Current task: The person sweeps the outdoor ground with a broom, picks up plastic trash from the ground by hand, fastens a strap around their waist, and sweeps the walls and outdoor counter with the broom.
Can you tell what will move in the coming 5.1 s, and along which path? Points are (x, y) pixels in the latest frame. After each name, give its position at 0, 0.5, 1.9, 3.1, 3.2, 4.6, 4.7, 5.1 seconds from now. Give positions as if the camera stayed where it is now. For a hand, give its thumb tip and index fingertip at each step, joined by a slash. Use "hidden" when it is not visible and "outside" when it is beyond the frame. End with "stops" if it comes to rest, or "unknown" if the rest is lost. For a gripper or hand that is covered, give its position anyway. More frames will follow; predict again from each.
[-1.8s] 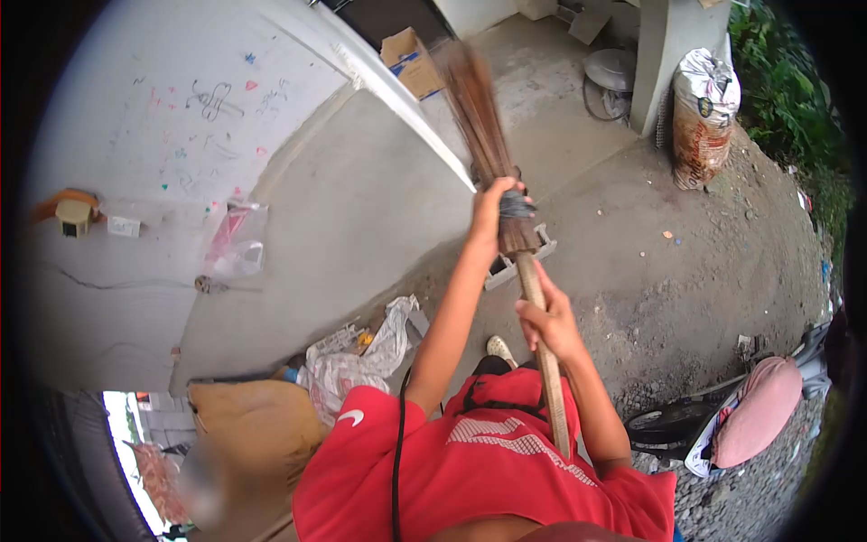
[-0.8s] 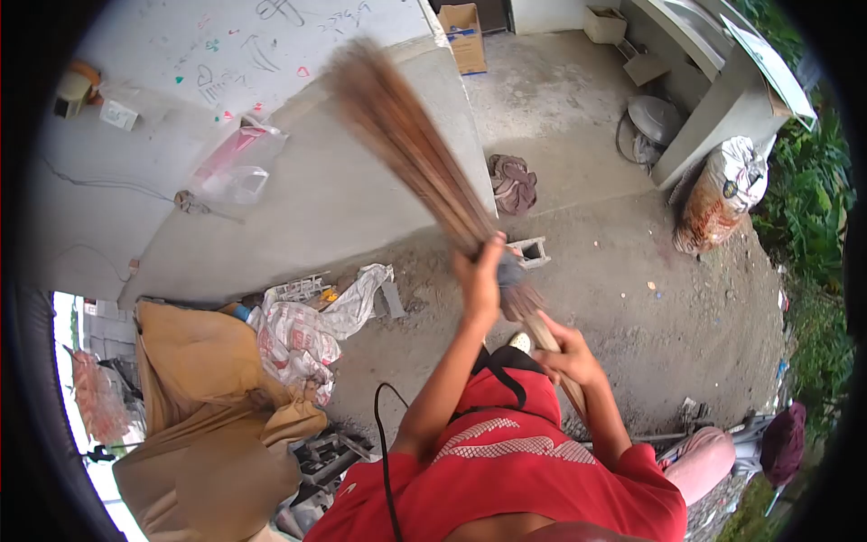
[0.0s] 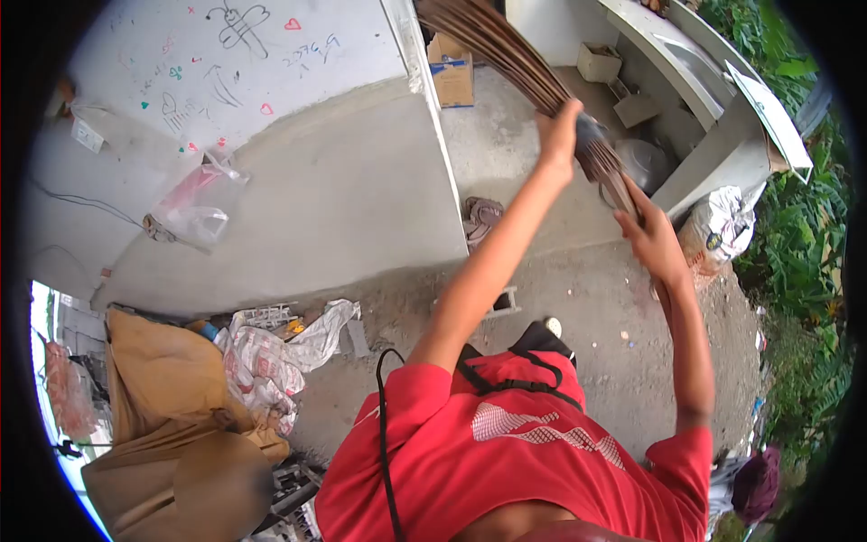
stick broom with wooden handle: (583, 133) (590, 109) (638, 138) (686, 214) (690, 233) (592, 286) (598, 282) (635, 208)
left hand: (575, 102)/(573, 106) (565, 94)/(573, 95) (615, 122)/(612, 120) (673, 195)/(664, 184) (679, 218)/(670, 204) (596, 278)/(591, 267) (606, 284)/(604, 276) (644, 209)/(644, 211)
right hand: (620, 216)/(628, 177) (667, 158)/(641, 120) (721, 186)/(688, 147) (734, 254)/(717, 218) (727, 267)/(719, 242) (592, 321)/(596, 324) (599, 317)/(602, 322) (643, 237)/(644, 234)

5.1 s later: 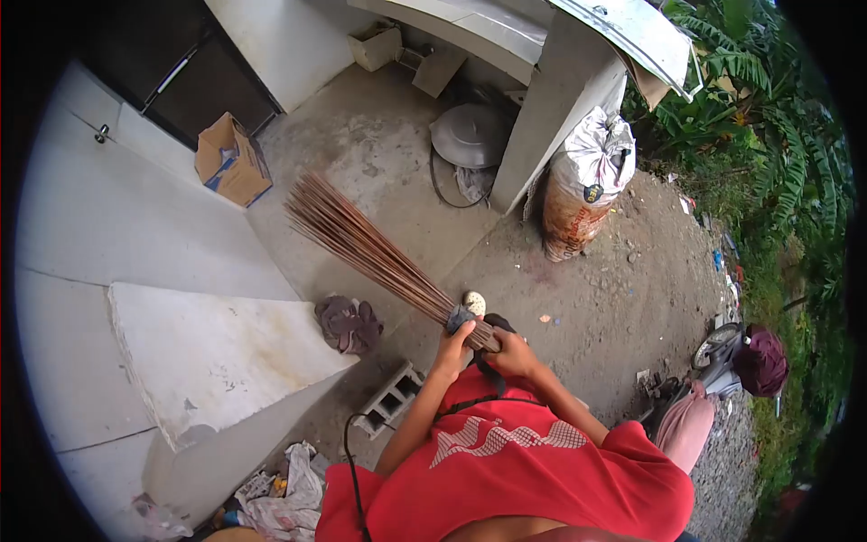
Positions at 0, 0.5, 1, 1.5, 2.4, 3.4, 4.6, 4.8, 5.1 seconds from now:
stick broom with wooden handle: (461, 321) (410, 159) outside outside outside outside outside outside outside
left hand: (472, 324)/(475, 314) (414, 157)/(418, 154) (359, 33)/(368, 40) (304, 37)/(311, 42) outside outside outside outside outside
right hand: (486, 358)/(489, 342) (429, 178)/(436, 179) outside outside outside outside outside outside outside

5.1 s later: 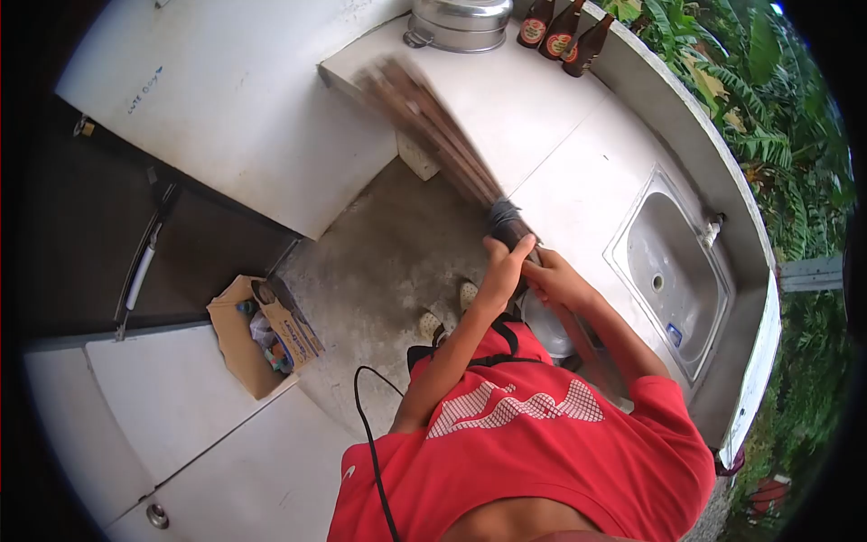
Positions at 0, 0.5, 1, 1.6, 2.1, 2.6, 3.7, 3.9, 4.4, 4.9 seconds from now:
stick broom with wooden handle: (504, 215) (453, 261) (414, 169) (429, 124) (498, 254) (533, 331) (574, 496) (593, 457) (543, 532) (525, 485)
left hand: (527, 235)/(513, 238) (487, 263)/(485, 269) (436, 177)/(446, 184) (442, 135)/(449, 147) (516, 272)/(518, 268) (543, 356)/(542, 348) (574, 510)/(574, 499) (593, 475)/(591, 469) (651, 450)/(635, 450) (670, 341)/(676, 328)
right hand: (519, 265)/(526, 277) (487, 292)/(496, 299) (431, 210)/(442, 218) (437, 166)/(444, 181) (519, 301)/(522, 308) (544, 383)/(545, 378) (554, 510)/(550, 512) (576, 484)/(576, 486) (521, 535)/(518, 539) (511, 491)/(501, 493)

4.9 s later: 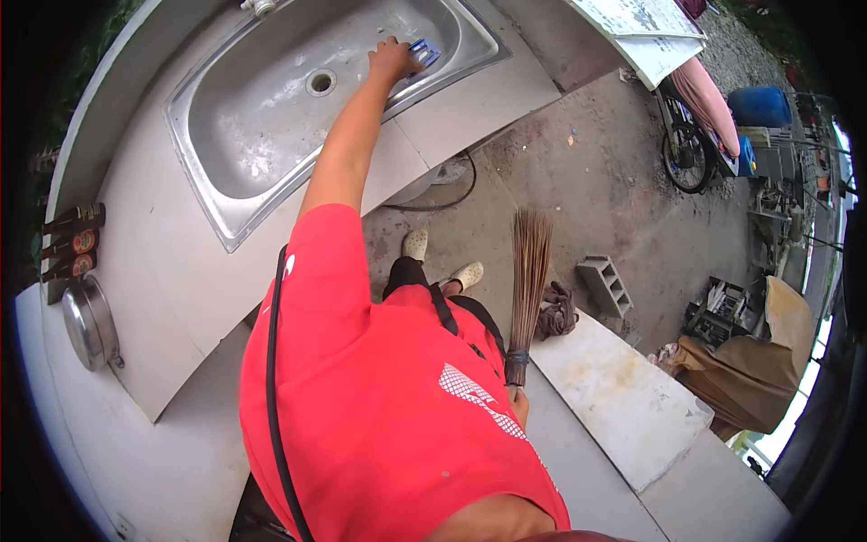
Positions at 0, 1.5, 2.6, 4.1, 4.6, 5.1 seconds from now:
stick broom with wooden handle: (518, 359) (532, 370) (410, 59) (365, 108) (530, 323) (573, 387)
small blue and white plastic packet: (421, 56) hidden (536, 207) stops
left hand: (419, 68)/(404, 51) (464, 262)/(466, 261) (378, 49)/(432, 23) (351, 52)/(427, 35) (456, 97)/(555, 103) (566, 400)/(571, 385)
right hand: (508, 387)/(508, 391) (519, 399)/(519, 401) (499, 33)/outside (449, 112)/(497, 69) (659, 237)/(685, 176) (587, 416)/(589, 409)

